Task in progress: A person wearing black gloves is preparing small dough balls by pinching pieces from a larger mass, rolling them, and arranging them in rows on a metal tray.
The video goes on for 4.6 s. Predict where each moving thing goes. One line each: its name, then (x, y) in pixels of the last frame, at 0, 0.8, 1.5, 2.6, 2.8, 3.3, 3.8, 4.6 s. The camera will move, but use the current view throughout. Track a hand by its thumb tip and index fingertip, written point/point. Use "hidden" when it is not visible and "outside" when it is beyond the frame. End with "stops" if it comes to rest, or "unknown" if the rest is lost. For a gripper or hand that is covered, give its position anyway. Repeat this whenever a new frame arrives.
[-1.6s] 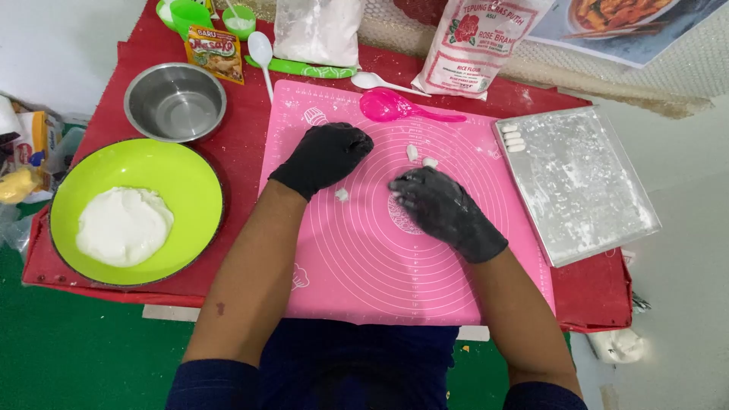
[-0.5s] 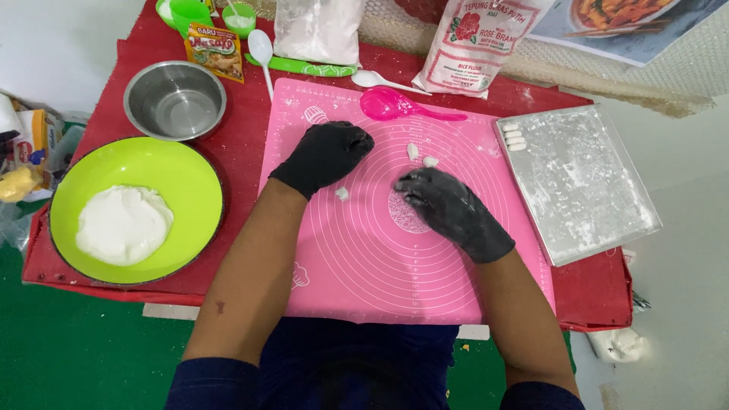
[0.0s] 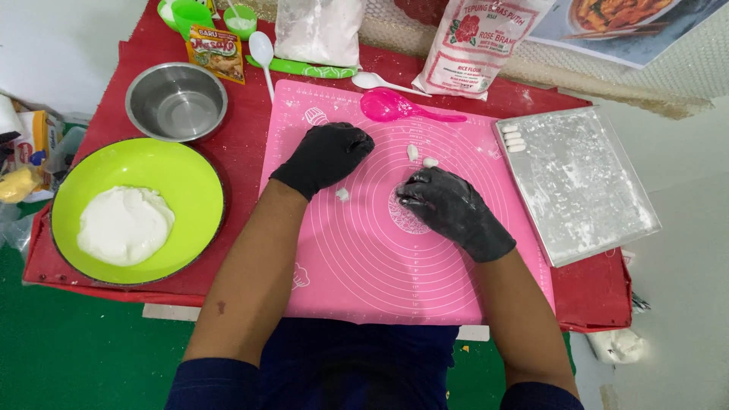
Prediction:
small white dough piece: (413, 202) (404, 205) (407, 213) (413, 227) (414, 228) hidden hidden (388, 200)
right hand: (401, 204)/(399, 194) (401, 211)/(397, 199) (476, 190)/(478, 164) (420, 291)/(415, 226) (418, 291)/(418, 224) (362, 200)/(366, 145) (416, 300)/(416, 235) (368, 216)/(369, 156)

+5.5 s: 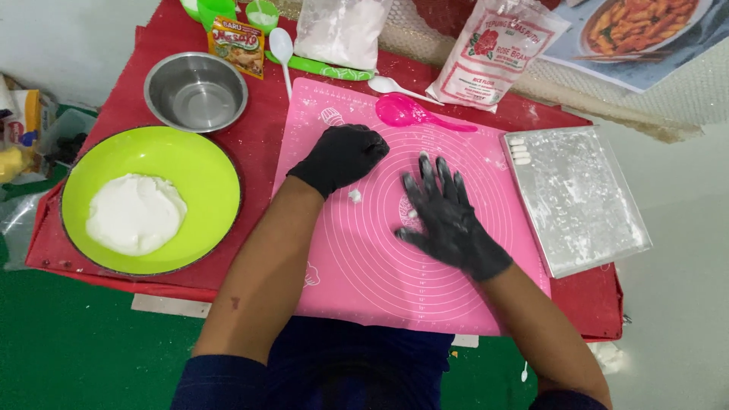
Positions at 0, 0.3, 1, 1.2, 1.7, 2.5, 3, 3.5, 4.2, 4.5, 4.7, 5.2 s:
small white dough piece: (412, 214) (407, 203) (418, 230) (410, 207) (409, 199) hidden hidden (526, 167) stops
right hand: (395, 235)/(403, 174) (391, 222)/(398, 160) (412, 289)/(416, 225) (394, 231)/(400, 173) (417, 215)/(400, 206) (543, 153)/(548, 149) (536, 163)/(539, 154) (528, 169)/(533, 161) (534, 166)/(536, 160) (533, 171)/(533, 163) (534, 167)/(536, 162) (534, 164)/(536, 158)

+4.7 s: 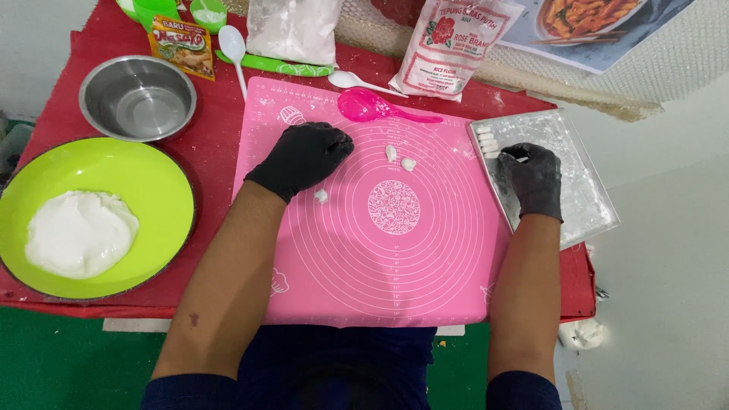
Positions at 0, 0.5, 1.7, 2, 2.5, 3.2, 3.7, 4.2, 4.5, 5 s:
small white dough piece: (408, 164) (408, 164) (408, 164) (408, 164) (409, 163) (394, 192) (388, 192) (377, 185) (375, 187) (368, 191)
right hand: (503, 154)/(505, 148) (502, 151)/(505, 145) (509, 151)/(511, 148) (509, 141)/(516, 136) (411, 175)/(413, 156) (393, 199)/(389, 184) (386, 200)/(378, 187) (372, 201)/(373, 175) (378, 197)/(376, 180) (370, 199)/(366, 193)

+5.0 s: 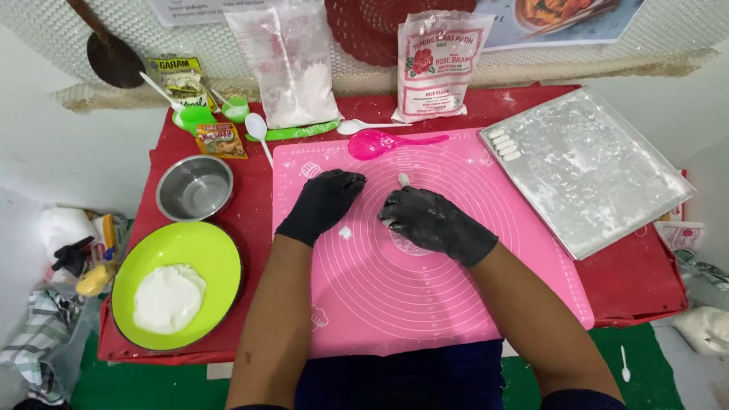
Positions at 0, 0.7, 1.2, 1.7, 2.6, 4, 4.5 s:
small white dough piece: (387, 221) (373, 227) (370, 224) (370, 225) (371, 225) (385, 222) hidden
right hand: (386, 229)/(382, 225) (376, 231)/(375, 230) (372, 230)/(371, 226) (373, 232)/(381, 229) (369, 236)/(373, 227) (379, 226)/(378, 219) (365, 236)/(362, 233)

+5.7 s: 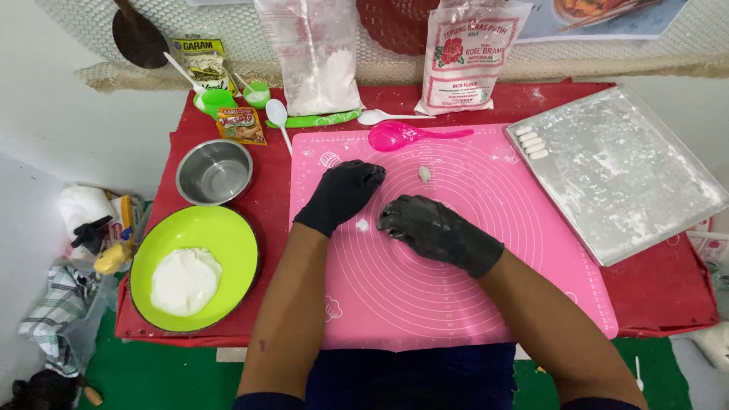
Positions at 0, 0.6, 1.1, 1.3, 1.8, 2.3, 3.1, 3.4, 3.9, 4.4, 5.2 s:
right hand: (390, 234)/(385, 230) (404, 209)/(395, 196) (391, 219)/(388, 217) (383, 238)/(381, 230) (378, 228)/(362, 222) (372, 246)/(369, 232) (394, 249)/(394, 242) (389, 248)/(387, 236) (372, 243)/(366, 234) (375, 232)/(372, 225) (377, 233)/(374, 227)

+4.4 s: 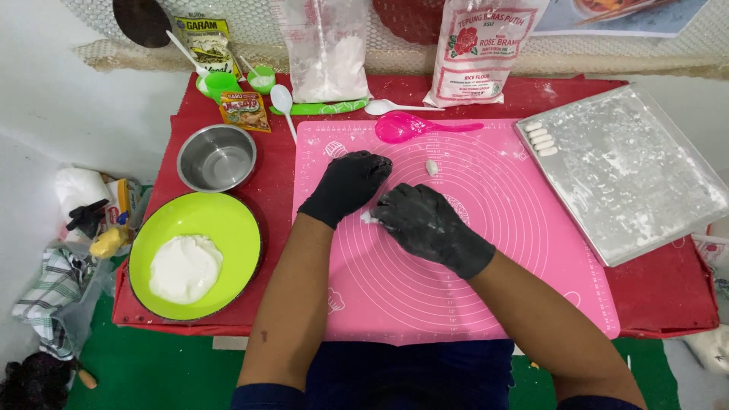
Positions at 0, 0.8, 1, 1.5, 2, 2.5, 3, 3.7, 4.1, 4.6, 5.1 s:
small white dough piece: (375, 220) (376, 219) hidden hidden hidden (397, 204) hidden hidden hidden hidden hidden
right hand: (380, 224)/(377, 218) (382, 225)/(379, 220) (379, 230)/(381, 224) (382, 217)/(368, 213) (398, 206)/(404, 202) (398, 208)/(403, 203) (391, 213)/(389, 211) (398, 227)/(400, 223) (391, 206)/(389, 200) (376, 224)/(368, 218) (376, 223)/(373, 216)

